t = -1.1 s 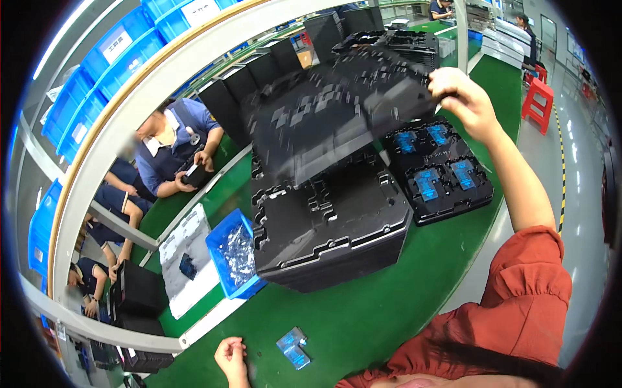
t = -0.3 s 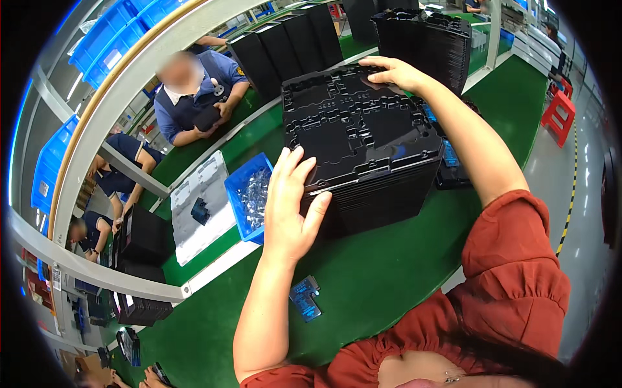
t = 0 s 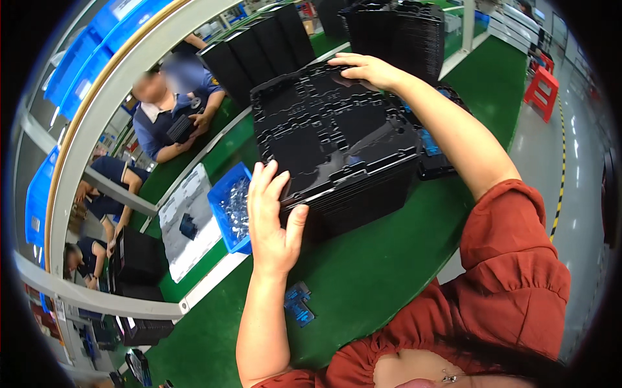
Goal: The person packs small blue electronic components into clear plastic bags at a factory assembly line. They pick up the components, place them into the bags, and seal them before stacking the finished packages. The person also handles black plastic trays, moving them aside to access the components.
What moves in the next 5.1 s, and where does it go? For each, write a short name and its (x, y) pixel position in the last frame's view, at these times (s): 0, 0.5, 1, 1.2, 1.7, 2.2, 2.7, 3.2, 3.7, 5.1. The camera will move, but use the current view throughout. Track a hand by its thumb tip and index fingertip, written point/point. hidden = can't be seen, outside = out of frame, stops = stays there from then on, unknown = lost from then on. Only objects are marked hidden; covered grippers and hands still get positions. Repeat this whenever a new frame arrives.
black tray holding blue components: (439, 138) (439, 138) (439, 138) (439, 138) (444, 125) (478, 120) (487, 81) (486, 66) (486, 66) hidden
left hand: (310, 204)/(285, 174) (303, 199)/(279, 171) (300, 202)/(280, 179) (302, 202)/(279, 178) (297, 204)/(275, 177) (297, 213)/(269, 185) (289, 219)/(260, 191) (289, 228)/(260, 197) (309, 207)/(284, 185) (166, 361)/(165, 360)
right hand: (345, 75)/(330, 64) (356, 82)/(358, 68) (369, 110)/(360, 81) (368, 109)/(357, 81) (419, 163)/(424, 135) (477, 158)/(479, 136) (490, 102)/(489, 92) (423, 22)/(424, 10) (380, 58)/(378, 35) (305, 312)/(291, 313)

